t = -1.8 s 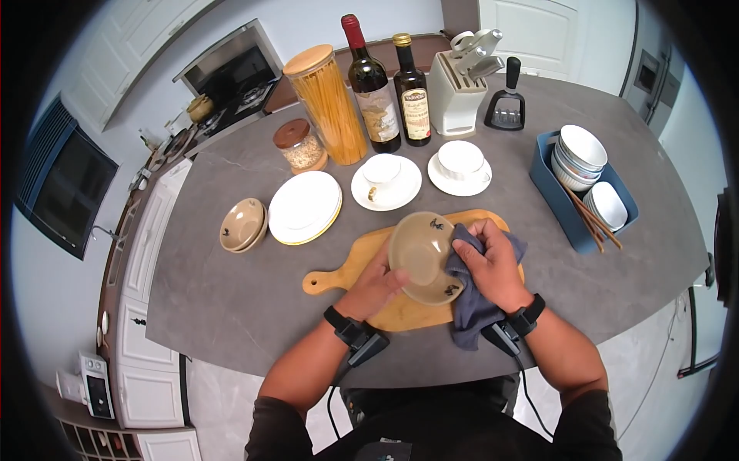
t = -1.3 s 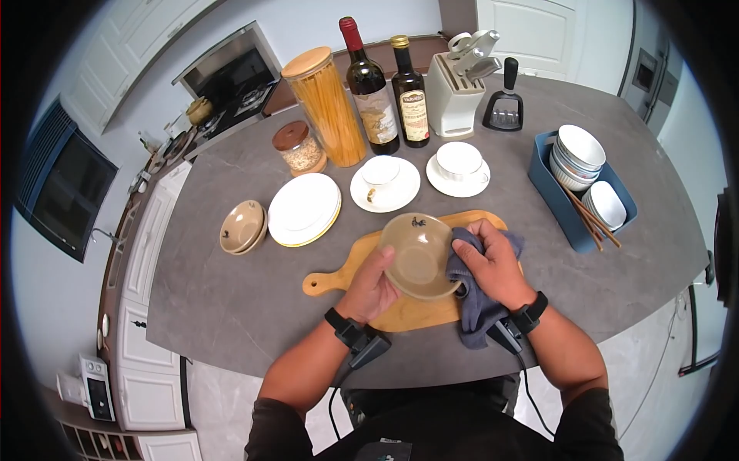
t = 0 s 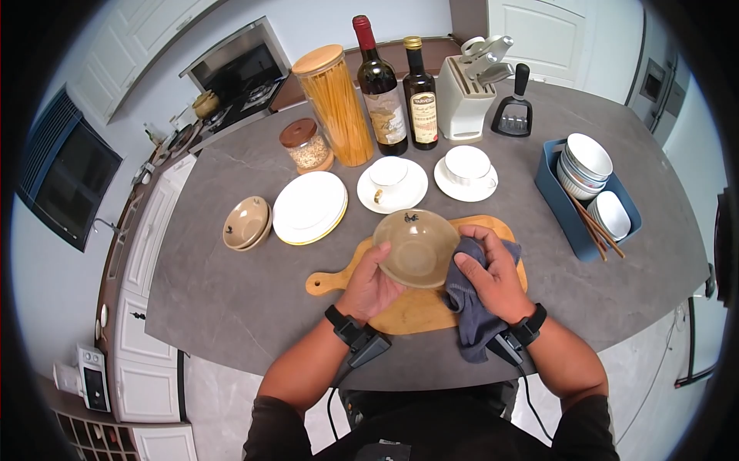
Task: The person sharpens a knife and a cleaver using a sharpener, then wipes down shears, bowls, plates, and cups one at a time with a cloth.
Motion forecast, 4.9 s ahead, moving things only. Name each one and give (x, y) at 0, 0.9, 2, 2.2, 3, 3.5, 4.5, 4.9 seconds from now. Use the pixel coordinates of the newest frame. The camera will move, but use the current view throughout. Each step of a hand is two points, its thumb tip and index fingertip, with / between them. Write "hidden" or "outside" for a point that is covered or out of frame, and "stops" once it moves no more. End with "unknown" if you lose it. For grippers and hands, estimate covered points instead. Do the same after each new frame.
tan ceramic bowl with dark motifs: (416, 248) (415, 249) (417, 254) (421, 262) (416, 245) (418, 252) (418, 261) (419, 250)
blue-gray cloth: (475, 296) (474, 297) (474, 297) (478, 295) (472, 297) (475, 297) (475, 294) (468, 282)
left hand: (386, 242)/(413, 227) (386, 243)/(412, 228) (385, 242)/(413, 230) (383, 240)/(416, 233) (403, 257)/(404, 223) (393, 251)/(404, 225) (378, 243)/(411, 236) (386, 238)/(412, 234)
right hand: (459, 258)/(464, 232) (458, 259)/(463, 233) (461, 257)/(466, 232) (466, 254)/(470, 231) (456, 260)/(465, 232) (460, 257)/(471, 228) (463, 255)/(470, 229) (472, 253)/(477, 224)

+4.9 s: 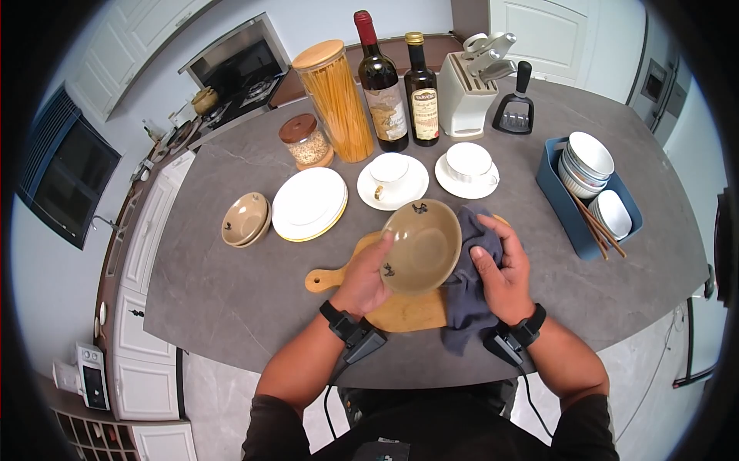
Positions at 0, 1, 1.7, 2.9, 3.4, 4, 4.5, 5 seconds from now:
tan ceramic bowl with dark motifs: (420, 247) (428, 266) (417, 260) (437, 283) (415, 255) (418, 236) (440, 252) (430, 266)
blue-gray cloth: (470, 280) (466, 307) (451, 305) (481, 307) (469, 302) (463, 283) (468, 299) (467, 304)
left hand: (387, 235)/(413, 230) (412, 253)/(429, 256) (404, 250)/(422, 244) (426, 264)/(439, 266) (398, 240)/(410, 240) (400, 242)/(401, 233) (433, 288)/(410, 217) (413, 290)/(416, 232)
right hand: (474, 251)/(479, 221) (453, 269)/(452, 245) (454, 282)/(451, 258) (465, 262)/(448, 245) (463, 267)/(450, 243) (473, 248)/(474, 218) (462, 251)/(462, 229) (456, 259)/(462, 231)

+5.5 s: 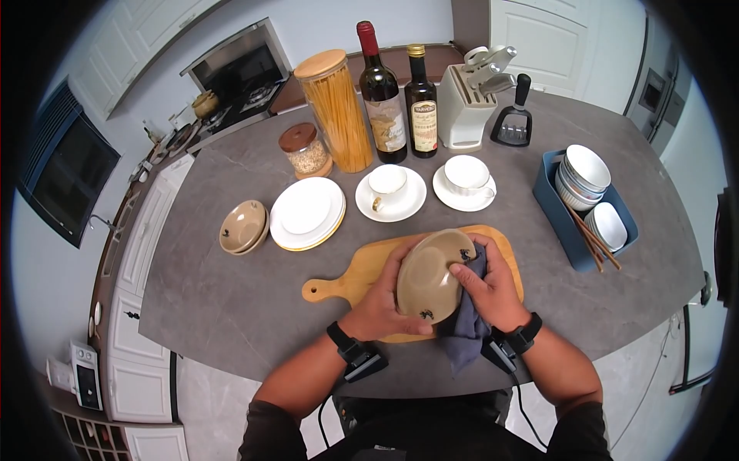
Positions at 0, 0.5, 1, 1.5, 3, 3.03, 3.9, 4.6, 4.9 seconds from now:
tan ceramic bowl with dark motifs: (435, 275) (434, 275) (432, 281) (429, 284) (420, 269) (421, 271) (425, 269) (406, 256) (418, 259)
blue-gray cloth: (466, 315) (465, 314) (466, 314) (464, 314) (451, 299) (449, 302) (442, 291) (456, 284) (459, 294)
left hand: (433, 325)/(419, 239) (424, 313)/(417, 237) (420, 310)/(418, 239) (412, 305)/(419, 245) (411, 287)/(409, 237) (414, 291)/(410, 238) (432, 314)/(411, 235) (376, 258)/(408, 243) (384, 253)/(413, 244)
right hand: (455, 268)/(464, 239) (453, 269)/(462, 240) (451, 272)/(460, 242) (450, 272)/(459, 241) (462, 270)/(460, 232) (455, 279)/(444, 242) (449, 263)/(452, 233) (473, 282)/(448, 261) (468, 263)/(464, 230)

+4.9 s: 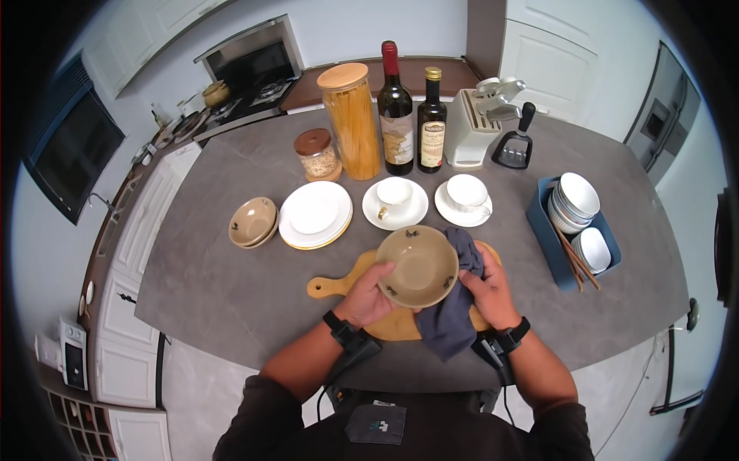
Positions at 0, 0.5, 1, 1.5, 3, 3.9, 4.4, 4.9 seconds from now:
tan ceramic bowl with dark motifs: (417, 266) (423, 287) (388, 254) (353, 266) (378, 267) stops
tan ceramic bowl with dark motifs: (253, 220) (253, 220) (253, 220) (253, 220) (253, 220) (253, 220) (242, 215) (370, 276)
left hand: (389, 259)/(414, 253) (402, 262)/(413, 265) (366, 252)/(376, 262) (333, 264)/(337, 279) (295, 252)/(300, 264) (243, 234)/(241, 247) (228, 228)/(235, 234) (319, 274)/(351, 251)
right hand: (462, 274)/(460, 244) (459, 276)/(446, 253) (471, 269)/(460, 251) (475, 266)/(465, 253) (472, 268)/(462, 253) stops

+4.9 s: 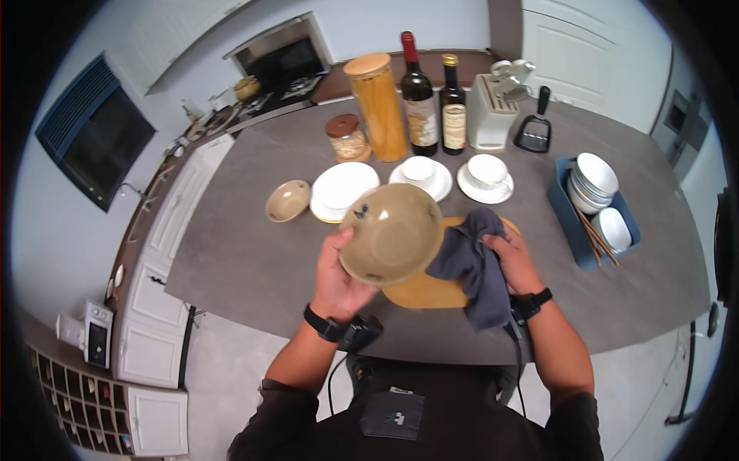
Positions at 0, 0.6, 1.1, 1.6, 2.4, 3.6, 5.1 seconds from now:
tan ceramic bowl with dark motifs: (390, 234) (507, 265) (498, 246) (502, 258) (488, 250) (497, 254) (502, 259)
blue-gray cloth: (473, 263) (548, 266) (538, 252) (529, 254) (512, 242) (521, 263) (523, 264)
left hand: (342, 228)/(373, 212) (467, 229)/(515, 241) (465, 214)/(502, 221) (479, 235)/(498, 231) (458, 222)/(488, 222) (490, 258)/(489, 221) (494, 267)/(492, 226)
right hand: (487, 235)/(478, 222) (548, 231)/(540, 219) (534, 212)/(520, 204) (522, 233)/(515, 216) (535, 243)/(526, 237) (513, 243)/(512, 242) (514, 242)/(510, 241)

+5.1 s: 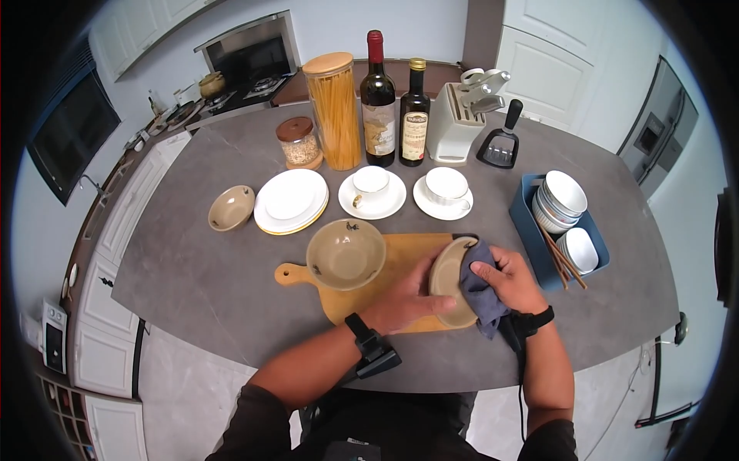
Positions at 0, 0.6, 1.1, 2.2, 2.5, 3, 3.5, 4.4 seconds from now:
left hand: (451, 295)/(450, 247) (442, 284)/(451, 256) (446, 295)/(451, 253) (449, 291)/(454, 263) (447, 295)/(450, 255) (444, 292)/(450, 255) (439, 283)/(452, 262) (441, 284)/(453, 262)

